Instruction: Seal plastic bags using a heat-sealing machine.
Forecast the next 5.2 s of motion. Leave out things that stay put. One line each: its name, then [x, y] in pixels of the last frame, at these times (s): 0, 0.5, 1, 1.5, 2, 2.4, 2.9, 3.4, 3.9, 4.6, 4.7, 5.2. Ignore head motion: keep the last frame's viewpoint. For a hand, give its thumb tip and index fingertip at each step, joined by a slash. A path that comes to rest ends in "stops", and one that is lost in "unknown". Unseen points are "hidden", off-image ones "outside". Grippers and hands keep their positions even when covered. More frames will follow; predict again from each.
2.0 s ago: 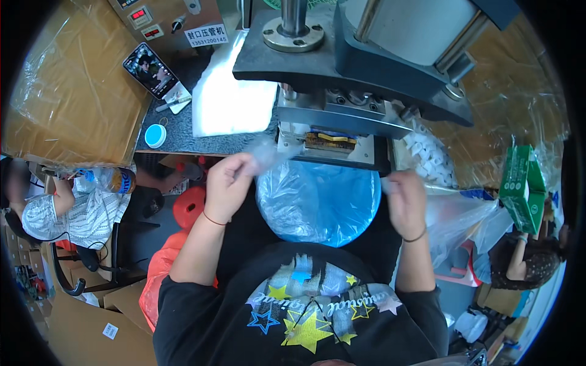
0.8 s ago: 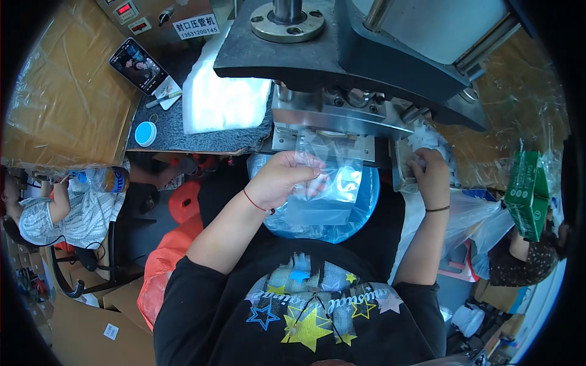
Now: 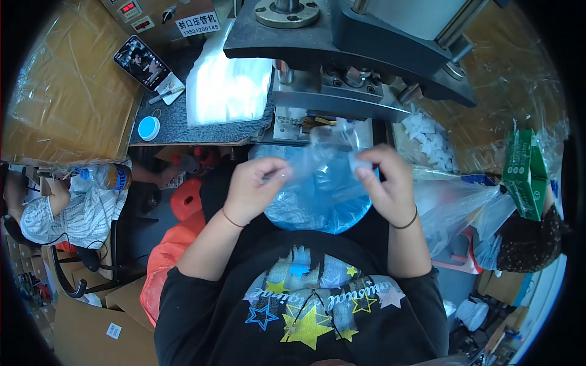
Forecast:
clear plastic pouch: [313, 167] [345, 205] [282, 174] [301, 186] [305, 184] [304, 184] [310, 194] [341, 193] [350, 212] [325, 173] stops
clear plastic pouch: hidden hidden hidden hidden hidden hidden hidden hidden hidden hidden [222, 82] [320, 159]
white plastic spout: [360, 166] [367, 159] hidden hidden hidden hidden hidden [378, 173] [366, 175] hidden hidden hidden
white plastic spout: hidden hidden hidden hidden hidden hidden hidden hidden hidden [407, 136] [410, 135] [363, 162]
left hand: [286, 174]/[289, 172] [335, 207]/[342, 208] [270, 175]/[275, 172] [296, 195]/[298, 193] [299, 195]/[302, 194] [300, 197]/[303, 195] [302, 197]/[308, 195] [316, 206]/[311, 207] [335, 218]/[342, 218] [274, 122]/[257, 111] [246, 121]/[230, 94] [293, 177]/[293, 175]
right hand: [358, 171]/[361, 162] [380, 162]/[376, 154] [353, 198]/[352, 194] [300, 181]/[299, 175] [306, 182]/[305, 178] [309, 182]/[308, 179] [326, 175]/[324, 174] [388, 169]/[378, 164] [384, 169]/[374, 157] [411, 145]/[412, 130] [413, 142]/[415, 128] [368, 160]/[366, 155]

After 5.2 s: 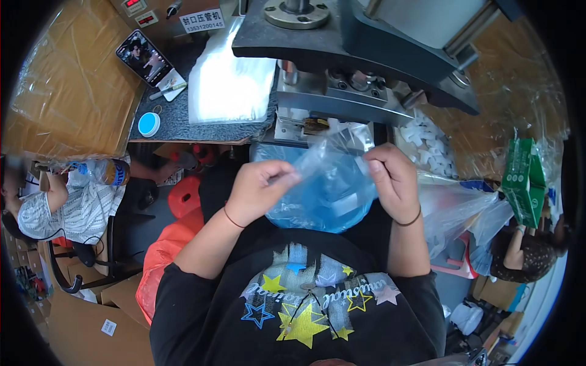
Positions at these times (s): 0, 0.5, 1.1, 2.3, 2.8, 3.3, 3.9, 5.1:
clear plastic pouch: [322, 160] [350, 211] [327, 173] hidden hidden hidden hidden hidden
clear plastic pouch: hidden hidden hidden [339, 197] [325, 178] [325, 178] hidden hidden
clear plastic pouch: hidden hidden hidden hidden hidden [303, 159] [341, 199] [326, 174]
white plastic spout: hidden hidden hidden hidden hidden [349, 171] [355, 154] [338, 132]
left hand: [295, 178]/[294, 176] [339, 214]/[346, 216] [300, 147]/[298, 136] [329, 205]/[336, 200] [254, 116]/[238, 100] [281, 170]/[282, 169] [335, 205]/[343, 203] [314, 181]/[320, 175]
right hand: [371, 163]/[368, 158] [371, 169]/[367, 164] [408, 169]/[411, 165] [411, 146]/[412, 131] [417, 144]/[419, 137] [350, 172]/[351, 164] [404, 145]/[405, 133] [410, 153]/[410, 141]

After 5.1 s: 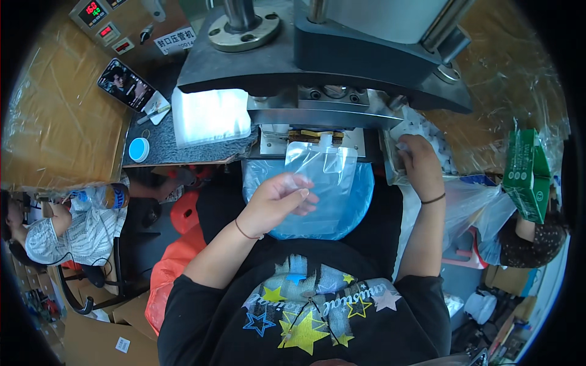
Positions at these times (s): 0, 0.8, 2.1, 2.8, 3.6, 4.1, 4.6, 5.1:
clear plastic pouch: hidden hidden [227, 153] [330, 209] [340, 212] [316, 184] [319, 182] hidden
clear plastic pouch: hidden hidden hidden hidden hidden hidden [225, 151] [329, 206]
white plastic spout: [401, 146] [340, 178] hidden hidden hidden hidden hidden hidden
white plastic spout: hidden hidden [421, 154] [350, 185] [349, 171] hidden hidden hidden
white plastic spout: hidden hidden hidden hidden hidden hidden [420, 150] [353, 182]
left hand: [305, 194]/[311, 186] [281, 193]/[286, 188] [240, 164]/[237, 145] [321, 216]/[330, 217] [328, 220]/[337, 215] [311, 175]/[317, 167] [237, 169]/[235, 153] [320, 212]/[328, 213]
right hand: [405, 152]/[404, 139] [347, 177]/[345, 172] [417, 164]/[417, 156] [354, 178]/[356, 175] [385, 160]/[380, 146] [404, 146]/[405, 135] [414, 158]/[416, 151] [356, 182]/[358, 174]

